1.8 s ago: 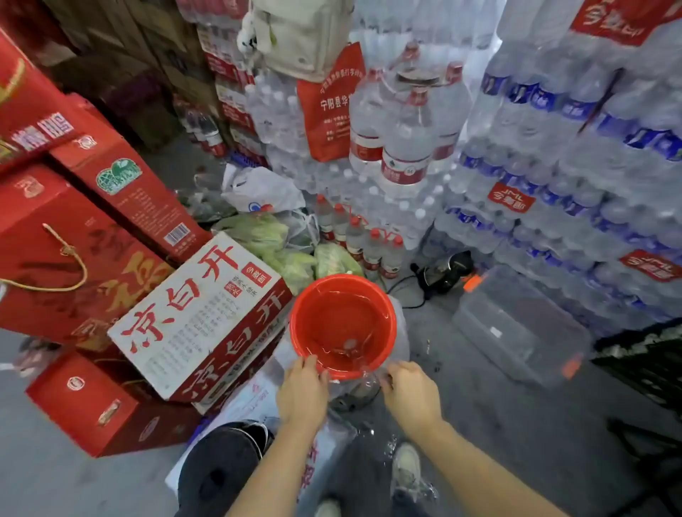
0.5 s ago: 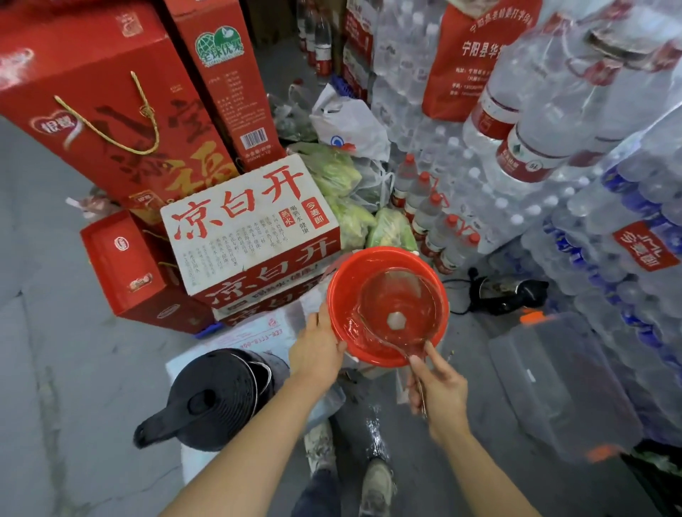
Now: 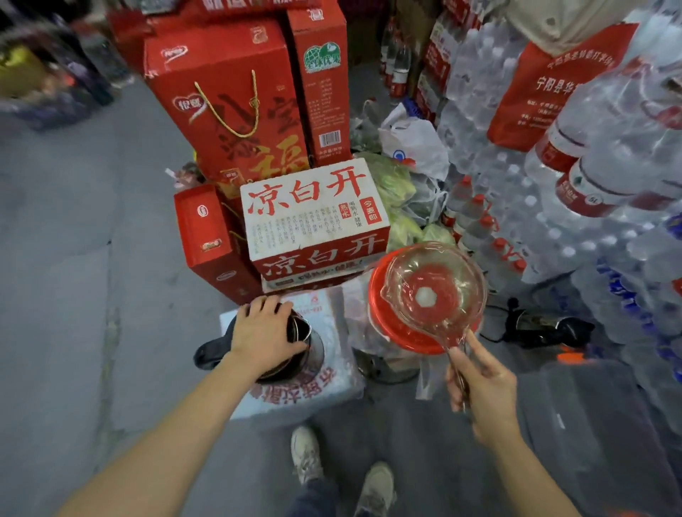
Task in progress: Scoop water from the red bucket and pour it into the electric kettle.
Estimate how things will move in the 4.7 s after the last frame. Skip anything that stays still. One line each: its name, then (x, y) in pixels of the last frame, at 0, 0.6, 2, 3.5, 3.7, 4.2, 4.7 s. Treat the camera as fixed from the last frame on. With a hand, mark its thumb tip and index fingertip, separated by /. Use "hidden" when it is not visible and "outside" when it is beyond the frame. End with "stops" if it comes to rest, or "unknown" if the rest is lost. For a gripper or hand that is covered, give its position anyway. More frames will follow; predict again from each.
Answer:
black and maroon electric kettle: (281, 350) (228, 363) (199, 378) (267, 349) (268, 347) (272, 352) (253, 370)
clear plastic water scoop: (435, 292) (313, 320) (289, 320) (419, 297) (417, 296) (425, 301) (362, 306)
left hand: (308, 341)/(289, 301) (202, 340)/(186, 291) (180, 348)/(156, 308) (174, 347)/(164, 316) (171, 349)/(161, 317) (184, 343)/(172, 313) (187, 346)/(173, 312)
right hand: (456, 348)/(470, 318) (319, 401)/(358, 347) (303, 383)/(322, 343) (442, 320)/(436, 288) (424, 314)/(428, 299) (448, 348)/(465, 322) (398, 374)/(415, 324)

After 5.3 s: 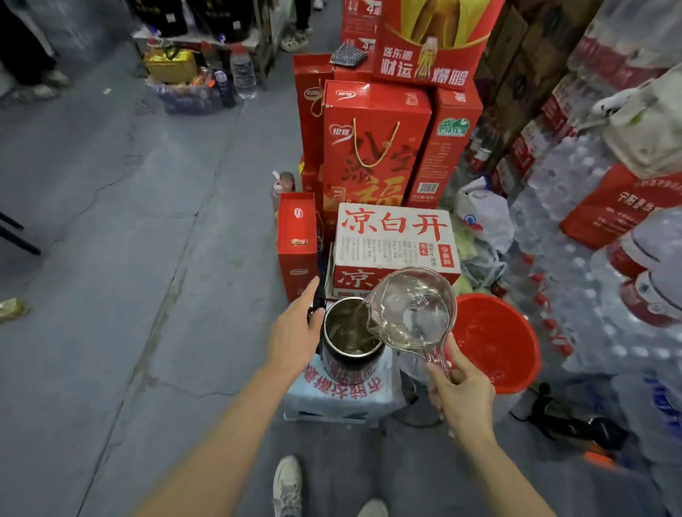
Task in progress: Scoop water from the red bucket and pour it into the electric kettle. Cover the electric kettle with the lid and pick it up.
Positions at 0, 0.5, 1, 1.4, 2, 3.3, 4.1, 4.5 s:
black and maroon electric kettle: (352, 339) (348, 338) (351, 337) (353, 338) (362, 337) (349, 330) (359, 337) (416, 367)
clear plastic water scoop: (412, 311) (407, 303) (404, 299) (402, 297) (484, 328) (479, 345) stops
left hand: (320, 308)/(315, 274) (321, 310)/(313, 274) (320, 311)/(314, 274) (321, 310)/(315, 273) (321, 317)/(309, 286) (302, 335)/(306, 309) (319, 339)/(329, 319) (365, 352)/(382, 324)
right hand: (428, 361)/(451, 325) (423, 353)/(442, 314) (418, 362)/(431, 320) (422, 358)/(429, 315) (485, 366)/(511, 354) (362, 355)/(375, 335) (393, 358)/(389, 343) (445, 406)/(462, 393)

